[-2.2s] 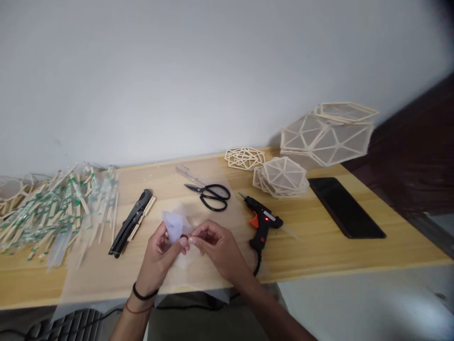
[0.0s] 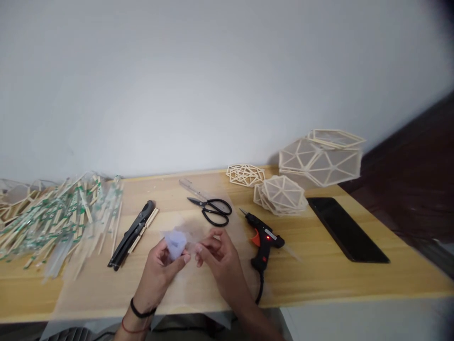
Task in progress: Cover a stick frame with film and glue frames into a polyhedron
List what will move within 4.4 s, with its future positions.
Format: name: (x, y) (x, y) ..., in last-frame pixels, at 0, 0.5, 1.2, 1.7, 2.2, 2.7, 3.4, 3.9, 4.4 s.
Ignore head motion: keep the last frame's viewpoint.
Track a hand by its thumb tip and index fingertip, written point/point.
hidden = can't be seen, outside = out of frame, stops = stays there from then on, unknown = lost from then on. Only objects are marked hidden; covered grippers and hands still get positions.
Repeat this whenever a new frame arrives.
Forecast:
rolled bundle of translucent film: (175, 243) (174, 245) (169, 237) (185, 251) (187, 252) (185, 252) (185, 252) (188, 255) (188, 251)
left hand: (190, 253)/(184, 250) (192, 258)/(185, 249) (187, 249)/(184, 245) (199, 255)/(198, 250) (200, 256)/(200, 251) (199, 255)/(199, 249) (198, 256)/(199, 245) (198, 262)/(198, 244) (198, 258)/(199, 246)
right hand: (195, 247)/(203, 240) (186, 256)/(186, 247) (193, 246)/(193, 256) (197, 241)/(192, 248) (193, 243)/(188, 242) (193, 247)/(183, 248) (194, 249)/(185, 249) (195, 257)/(188, 271) (192, 255)/(188, 260)

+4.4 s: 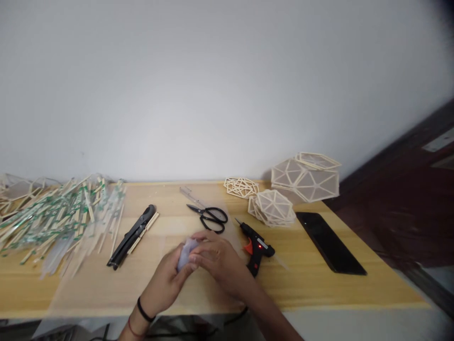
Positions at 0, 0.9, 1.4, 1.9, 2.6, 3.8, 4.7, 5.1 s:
rolled bundle of translucent film: (187, 253) (182, 256) (181, 264) (169, 251) (152, 242) (168, 236) (171, 248) (160, 242)
translucent film offcut: hidden hidden hidden hidden hidden (195, 267) (180, 286) (173, 281)
left hand: (195, 261)/(197, 250) (192, 260)/(190, 255) (190, 271)/(187, 266) (176, 256)/(176, 253) (158, 247)/(159, 249) (169, 241)/(176, 236) (185, 254)/(180, 252) (178, 249)/(173, 248)
right hand: (190, 257)/(187, 261) (191, 254)/(188, 256) (187, 259)/(184, 263) (195, 237)/(186, 240) (172, 282)/(164, 268) (196, 240)/(198, 244) (184, 248)/(184, 262) (180, 254)/(175, 259)

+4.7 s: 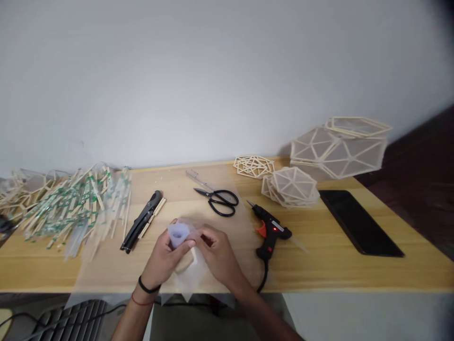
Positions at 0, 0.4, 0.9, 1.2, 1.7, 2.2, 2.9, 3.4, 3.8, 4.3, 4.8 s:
rolled bundle of translucent film: (179, 233) (167, 228) (162, 226) (159, 226) (164, 226) (172, 233) (157, 228) (156, 229) (163, 231) (172, 231) (174, 232)
translucent film offcut: (190, 269) (183, 264) (189, 255) (190, 251) (193, 247) (199, 240) (185, 243) (184, 240) (190, 241) (198, 235) (198, 236)
left hand: (193, 238)/(188, 236) (186, 234)/(182, 232) (179, 229)/(178, 224) (178, 229)/(175, 225) (181, 230)/(179, 232) (191, 242)/(189, 234) (179, 238)/(178, 225) (178, 237)/(177, 229) (183, 243)/(184, 234) (193, 238)/(189, 227) (190, 236)/(182, 245)
right hand: (192, 233)/(193, 246) (188, 240)/(184, 244) (192, 240)/(190, 243) (194, 238)/(194, 247) (199, 232)/(201, 233) (206, 225)/(208, 230) (202, 241)/(188, 236) (198, 242)/(186, 238) (198, 240)/(193, 239) (202, 234)/(202, 221) (200, 238)/(198, 226)

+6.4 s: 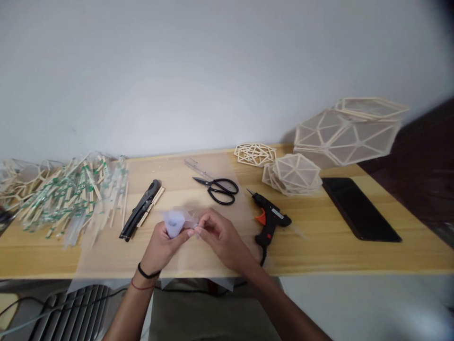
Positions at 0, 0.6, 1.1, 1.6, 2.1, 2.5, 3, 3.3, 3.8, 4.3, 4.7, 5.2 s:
rolled bundle of translucent film: (175, 223) (175, 223) (173, 224) (177, 225) (176, 225) (179, 224) (182, 229) stops
translucent film offcut: (194, 224) (197, 226) (200, 231) (197, 231) (195, 230) (207, 220) (188, 227) (188, 228) hidden hidden hidden hidden
left hand: (194, 230)/(195, 229) (192, 228)/(191, 231) (191, 229)/(191, 234) (194, 232)/(191, 240) (191, 229)/(187, 238) stops
right hand: (196, 229)/(201, 228) (193, 230)/(195, 231) (198, 232)/(199, 230) (195, 231)/(196, 239) (193, 232)/(189, 222) (215, 217)/(214, 213) (192, 226)/(185, 229) (193, 227)/(187, 230) (196, 222)/(194, 235) (191, 220)/(183, 215) (188, 223)/(184, 223) (184, 221)/(187, 230)

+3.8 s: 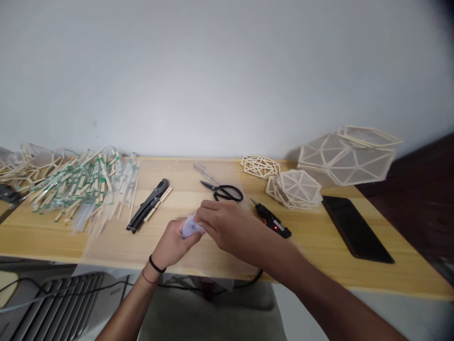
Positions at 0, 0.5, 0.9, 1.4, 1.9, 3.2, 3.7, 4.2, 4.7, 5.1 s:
rolled bundle of translucent film: (190, 226) (190, 225) (190, 225) (188, 225) (190, 227) (178, 202) (197, 186) (201, 192) stops
translucent film offcut: hidden hidden hidden hidden hidden (187, 185) (210, 179) stops
left hand: (201, 230)/(194, 238) (201, 231)/(191, 239) (199, 231)/(191, 238) (198, 230)/(192, 237) (199, 233)/(195, 237) (188, 203)/(194, 195) (208, 193)/(206, 196) (211, 198)/(208, 200) (212, 197)/(209, 201) (214, 194)/(210, 197)
right hand: (205, 220)/(203, 231) (200, 217)/(193, 212) (197, 220)/(194, 219) (193, 218)/(196, 226) (196, 222)/(195, 230) (193, 181)/(199, 186) (214, 182)/(216, 182) (214, 182)/(210, 183) (212, 179)/(212, 179) (212, 180)/(211, 182)

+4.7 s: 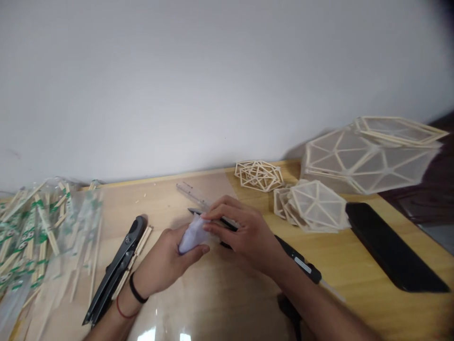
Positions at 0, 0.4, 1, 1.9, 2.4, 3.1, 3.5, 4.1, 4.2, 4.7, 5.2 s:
translucent film offcut: (201, 225) (201, 224) (200, 226) (209, 223) (212, 233) (210, 230) (203, 231) (208, 231) (210, 232) (202, 226) (206, 221)
left hand: (206, 244)/(203, 245) (209, 240)/(204, 241) (209, 242)/(206, 240) (207, 245)/(202, 244) (207, 249)/(198, 252) (204, 246)/(204, 235) (197, 239)/(200, 230) (199, 240)/(200, 228) (199, 240)/(200, 227) (195, 235)/(192, 231) (203, 241)/(197, 240)
right hand: (202, 223)/(202, 223) (203, 225)/(202, 231) (202, 233)/(201, 233) (202, 230)/(205, 235) (202, 241)/(217, 245) (200, 240)/(204, 244) (195, 243)/(191, 255) (201, 243)/(195, 258) (202, 243)/(196, 259) (197, 235)/(190, 247) (200, 234)/(199, 240)

